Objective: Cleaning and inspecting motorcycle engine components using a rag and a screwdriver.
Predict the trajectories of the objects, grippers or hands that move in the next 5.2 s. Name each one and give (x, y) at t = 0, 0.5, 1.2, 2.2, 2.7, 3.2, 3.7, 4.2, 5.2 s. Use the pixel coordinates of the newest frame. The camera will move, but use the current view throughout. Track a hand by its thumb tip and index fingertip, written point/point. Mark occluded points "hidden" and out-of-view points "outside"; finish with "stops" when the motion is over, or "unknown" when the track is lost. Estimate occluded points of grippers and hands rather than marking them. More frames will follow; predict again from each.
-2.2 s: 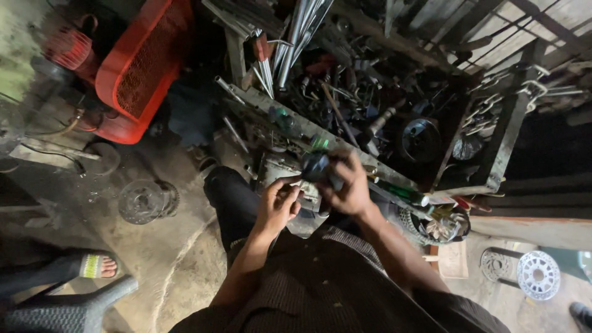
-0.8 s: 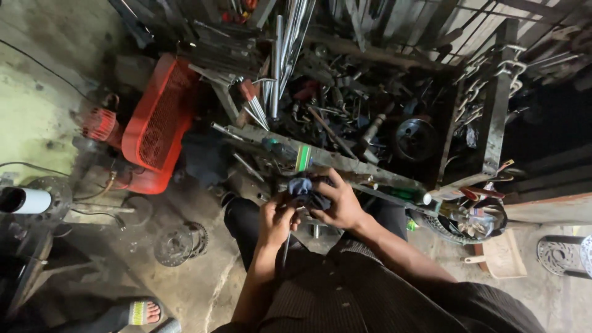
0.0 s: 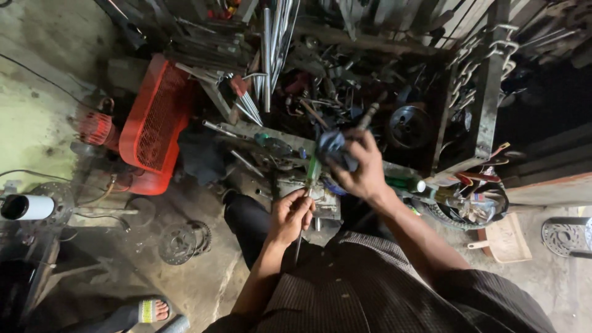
green-handled screwdriver: (309, 184) (306, 189) (298, 195) (306, 213) (306, 214) (303, 204) (317, 190) (300, 202) (306, 201)
dark blue rag: (335, 151) (328, 166) (324, 180) (331, 190) (332, 192) (328, 182) (321, 188) (327, 188) (320, 207)
left hand: (309, 198)/(314, 201) (299, 202)/(307, 205) (292, 203)/(295, 198) (305, 218)/(312, 206) (302, 221)/(307, 208) (303, 206)/(311, 201) (308, 205)/(294, 183) (281, 194)/(280, 183) (297, 196)/(292, 180)
right hand: (334, 157)/(341, 141) (326, 171)/(333, 154) (314, 196)/(315, 180) (328, 189)/(327, 191) (327, 193)/(322, 193) (327, 174)/(319, 175) (312, 202)/(313, 180) (332, 189)/(329, 179) (318, 213)/(315, 201)

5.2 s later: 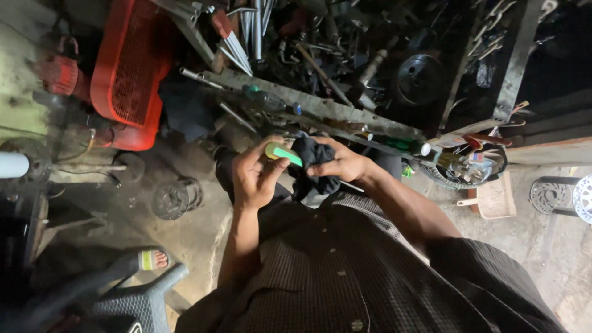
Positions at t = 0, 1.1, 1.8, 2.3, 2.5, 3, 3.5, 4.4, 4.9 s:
green-handled screwdriver: (299, 163) (261, 157) (277, 162) (297, 159) (313, 145) (334, 133) (331, 130) (348, 123) (344, 132)
dark blue rag: (314, 167) (295, 158) (296, 158) (308, 160) (318, 156) (333, 150) (330, 152) (341, 144) (340, 150)
left hand: (288, 158)/(283, 140) (270, 142)/(260, 143) (285, 155)/(267, 156) (263, 162)/(258, 160) (273, 166)/(282, 167) (287, 169)/(300, 163) (301, 171)/(301, 165) (300, 176)/(299, 179) (304, 179)/(308, 193)
right hand: (312, 174)/(309, 161) (288, 178)/(291, 153) (288, 175)/(290, 144) (293, 173)/(305, 146) (306, 166)/(310, 142) (330, 145)/(332, 129) (347, 150)/(338, 130) (357, 135)/(352, 118) (353, 144)/(351, 111)

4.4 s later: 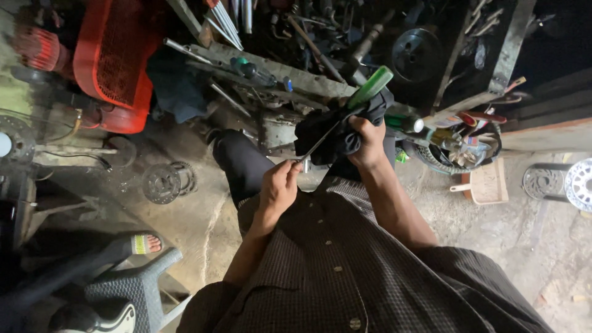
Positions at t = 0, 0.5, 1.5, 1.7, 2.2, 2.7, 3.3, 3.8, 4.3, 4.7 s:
green-handled screwdriver: (347, 108) (342, 117) (331, 141) (335, 136) (294, 148) (311, 177) (266, 156) (261, 179) (253, 165) (267, 160)
dark blue rag: (339, 130) (338, 136) (366, 103) (371, 107) (333, 125) (320, 179) (285, 166) (277, 175) (287, 148) (279, 153)
left hand: (297, 163)/(296, 166) (302, 166)/(305, 181) (303, 178)/(300, 192) (301, 176)/(298, 189) (261, 169)/(254, 180) (289, 192)/(296, 192) (271, 191)/(272, 184) (251, 166)/(259, 172) (252, 172)/(255, 174) (266, 174)/(272, 172)
right hand: (357, 121)/(352, 103) (352, 129)/(350, 95) (372, 104)/(352, 83) (366, 102)/(360, 83) (330, 137)/(329, 114) (337, 162)/(319, 139) (281, 174)/(279, 155) (288, 182)/(269, 166) (285, 156)/(281, 143) (275, 150)/(282, 139)

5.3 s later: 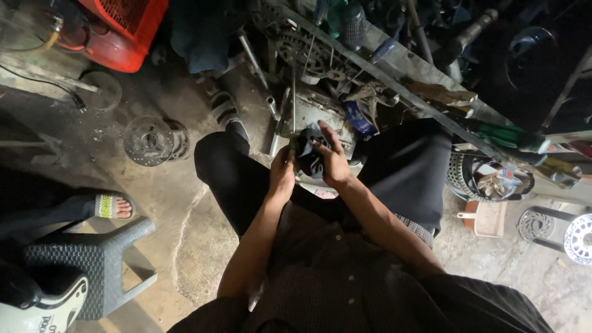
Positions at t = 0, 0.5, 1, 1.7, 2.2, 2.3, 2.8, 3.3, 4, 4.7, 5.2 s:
green-handled screwdriver: (294, 131) (298, 135) (313, 143) (314, 134) (312, 159) (313, 159) (307, 155) (299, 163) (296, 165) (294, 167) (292, 194)
dark blue rag: (312, 151) (321, 147) (322, 146) (309, 143) (317, 136) (320, 135) (306, 155) (302, 154) (301, 149) (309, 135) (321, 127)
left hand: (292, 150)/(297, 145) (295, 156)/(291, 143) (303, 164)/(302, 156) (303, 167)/(295, 154) (298, 170)/(310, 182) (299, 172)/(311, 184) (304, 170)/(293, 164) (287, 172)/(294, 181) (284, 174)/(298, 182) (292, 186)/(280, 189) (284, 223)/(274, 228)
right hand: (317, 142)/(316, 131) (314, 157)/(317, 132) (325, 154)/(318, 130) (306, 142)/(304, 140) (313, 131)/(313, 138) (319, 126)/(317, 135) (304, 156)/(302, 150) (301, 161)/(297, 154) (299, 157)/(295, 145) (304, 135)/(306, 130) (326, 110)/(312, 124)

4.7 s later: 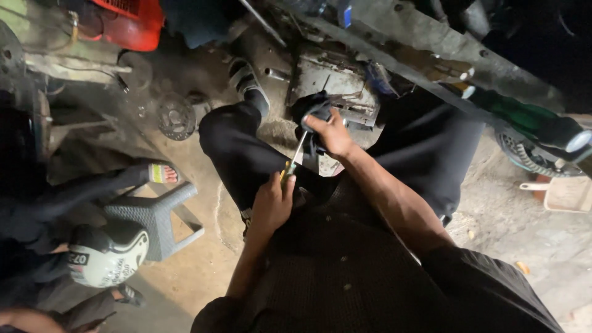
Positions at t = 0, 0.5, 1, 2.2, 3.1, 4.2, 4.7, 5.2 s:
green-handled screwdriver: (295, 156) (294, 185) (289, 182) (303, 167) (308, 173) (314, 178) (263, 144) (259, 143)
dark blue rag: (313, 117) (325, 108) (329, 110) (309, 138) (337, 110) (333, 121) (322, 141) (305, 151)
left hand: (292, 178)/(284, 179) (284, 216)/(279, 218) (278, 213)/(275, 210) (300, 183)/(302, 188) (304, 197)/(297, 198) (301, 186)/(315, 202) (238, 150)/(225, 139) (239, 133)/(229, 114)
right hand: (307, 119)/(310, 112) (329, 88)/(315, 105) (329, 101)/(325, 103) (311, 151)/(302, 147) (343, 100)/(333, 97) (338, 112)/(335, 119) (326, 130)/(319, 130) (311, 150)/(316, 149)

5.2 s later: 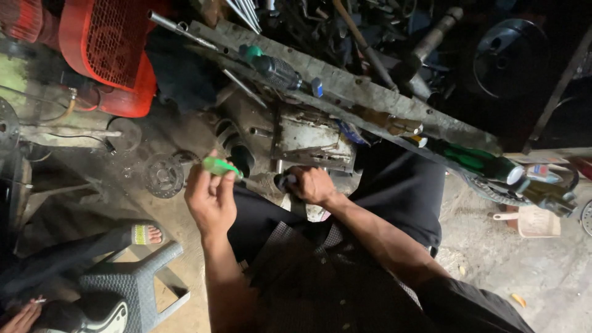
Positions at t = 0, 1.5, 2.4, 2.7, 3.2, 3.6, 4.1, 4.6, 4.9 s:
green-handled screwdriver: (240, 176) (293, 169) (288, 140) (281, 141) (245, 147) (252, 146) (274, 145) (295, 133) (301, 144)
dark blue rag: (289, 183) (313, 182) (324, 186) (326, 185) (348, 181) (320, 194) (327, 164) (291, 159) (313, 155)
left hand: (222, 169)/(212, 153) (278, 162)/(272, 145) (304, 169)/(314, 166) (303, 163)/(310, 164) (266, 160)/(272, 156) (273, 162)/(278, 157) (288, 167)/(288, 164) (291, 179)/(291, 171) (297, 178)/(305, 187)
right hand: (293, 182)/(298, 181) (314, 178)/(299, 159) (327, 192)/(320, 173) (329, 188)/(322, 170) (351, 177)/(349, 160) (324, 201)/(317, 179) (333, 156)/(335, 139) (293, 167)/(303, 132) (316, 172)/(320, 137)

